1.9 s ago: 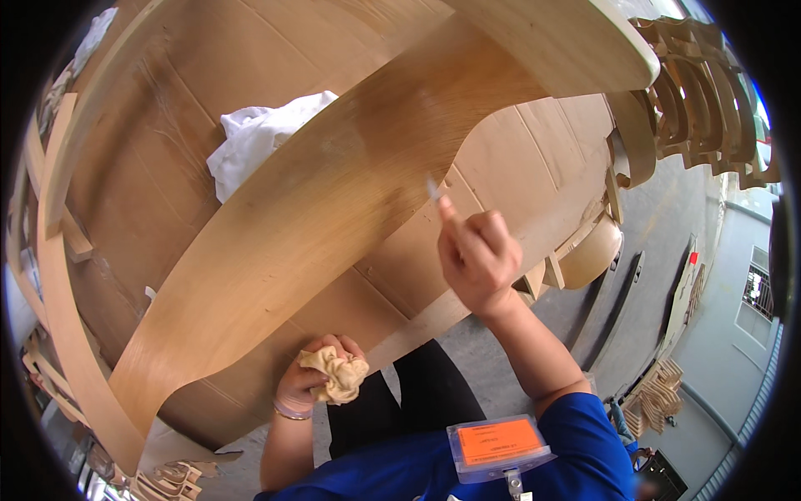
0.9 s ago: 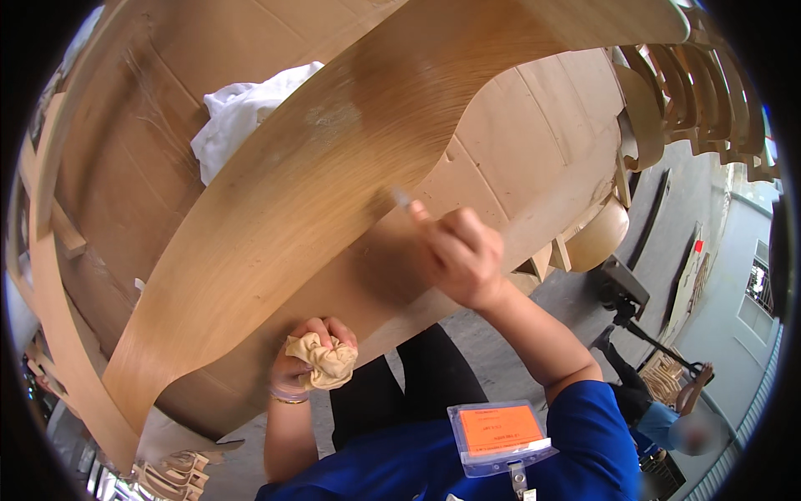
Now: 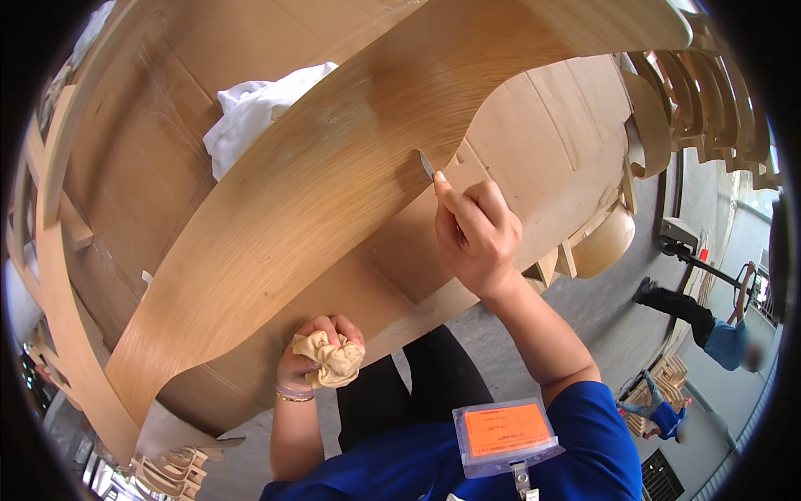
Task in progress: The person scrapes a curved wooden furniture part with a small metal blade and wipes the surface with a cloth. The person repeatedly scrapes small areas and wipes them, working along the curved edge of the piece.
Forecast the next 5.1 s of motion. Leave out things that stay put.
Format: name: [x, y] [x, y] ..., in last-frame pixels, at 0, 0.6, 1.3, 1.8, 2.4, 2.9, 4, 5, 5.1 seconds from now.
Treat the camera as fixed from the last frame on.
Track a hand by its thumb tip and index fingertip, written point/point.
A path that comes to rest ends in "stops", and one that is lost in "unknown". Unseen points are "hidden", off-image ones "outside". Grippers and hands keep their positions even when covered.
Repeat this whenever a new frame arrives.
small metal scraper blade: [427, 165] [432, 146] [439, 121] [460, 97] [433, 93] [429, 71] [363, 75] [536, 220] [530, 216]
crumpled beige cloth: [330, 358] [333, 289] [332, 343] [331, 344] [331, 342] [329, 340] [333, 339] [368, 156] [425, 114]
left hand: [314, 365]/[331, 346] [342, 303]/[335, 246] [327, 359]/[347, 320] [326, 358]/[344, 320] [326, 357]/[344, 319] [325, 357]/[343, 318] [327, 358]/[348, 316] [387, 141]/[384, 107] [427, 112]/[419, 73]
right hand: [445, 202]/[437, 182] [382, 316]/[368, 302] [466, 149]/[451, 131] [474, 144]/[464, 116] [444, 139]/[433, 128] [432, 132]/[414, 111] [375, 120]/[353, 102] [533, 245]/[537, 228] [530, 242]/[533, 225]

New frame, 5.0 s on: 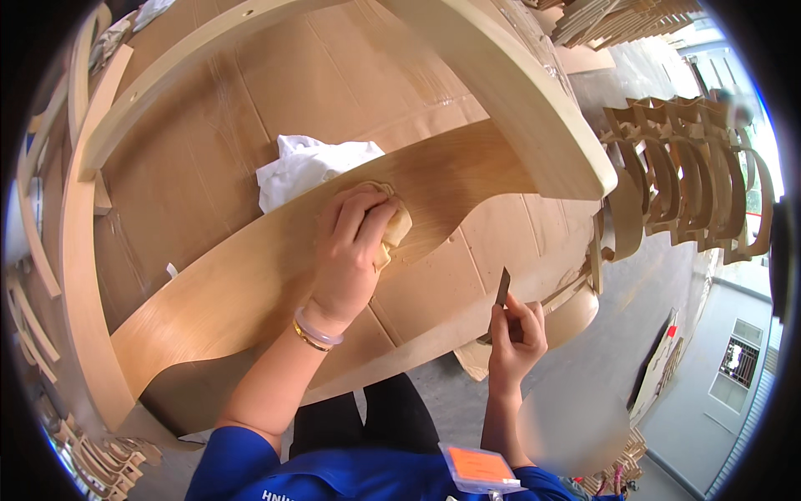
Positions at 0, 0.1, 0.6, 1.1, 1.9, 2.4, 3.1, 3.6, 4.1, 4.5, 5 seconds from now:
small metal scraper blade: [503, 288] [499, 284] [501, 286] [548, 246] [518, 192] [497, 172] [524, 223] [470, 197] [465, 202] [482, 200] [445, 212]
crumpled beige cloth: [389, 222] [436, 199] [430, 194] [443, 191] [341, 264] [290, 256] [355, 251] [250, 304] [239, 321] [240, 329] [298, 344]
left hand: [404, 213]/[410, 189] [437, 197]/[440, 169] [426, 189]/[437, 166] [444, 197]/[451, 168] [347, 260]/[343, 237] [286, 242]/[282, 222] [348, 253]/[350, 230] [239, 300]/[222, 270] [227, 321]/[212, 292] [222, 330]/[212, 301] [303, 351]/[294, 323]
right hand: [498, 307]/[503, 294] [496, 304]/[501, 292] [494, 305]/[501, 291] [540, 266]/[552, 252] [531, 231]/[517, 208] [507, 206]/[501, 193] [522, 253]/[522, 231] [486, 219]/[478, 205] [481, 231]/[467, 212] [492, 229]/[485, 206] [469, 234]/[455, 218]

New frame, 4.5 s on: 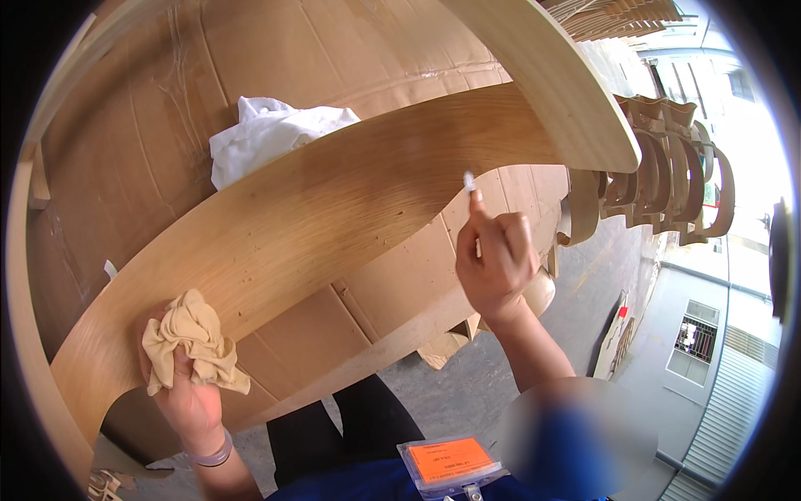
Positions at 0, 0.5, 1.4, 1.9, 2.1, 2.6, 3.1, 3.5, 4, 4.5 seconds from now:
small metal scraper blade: [469, 183] [426, 195] [457, 185] [419, 198] [415, 190] [427, 177] [443, 173] [377, 210] [370, 235] [381, 234]
crumpled beige cloth: [193, 342] [265, 357] [298, 382] stops
left hand: [173, 345]/[158, 310] [273, 365]/[257, 331] [305, 394]/[304, 370] [300, 391]/[300, 368] [300, 393]/[299, 368] [297, 391]/[297, 367] [294, 390]/[296, 365] stops
right hand: [478, 214]/[474, 189] [451, 220]/[440, 201] [468, 216]/[464, 195] [444, 219]/[434, 206] [432, 217]/[421, 200] [432, 212]/[425, 195] [444, 215]/[442, 193] [403, 234]/[390, 226] [399, 260]/[385, 248] [396, 261]/[389, 250]

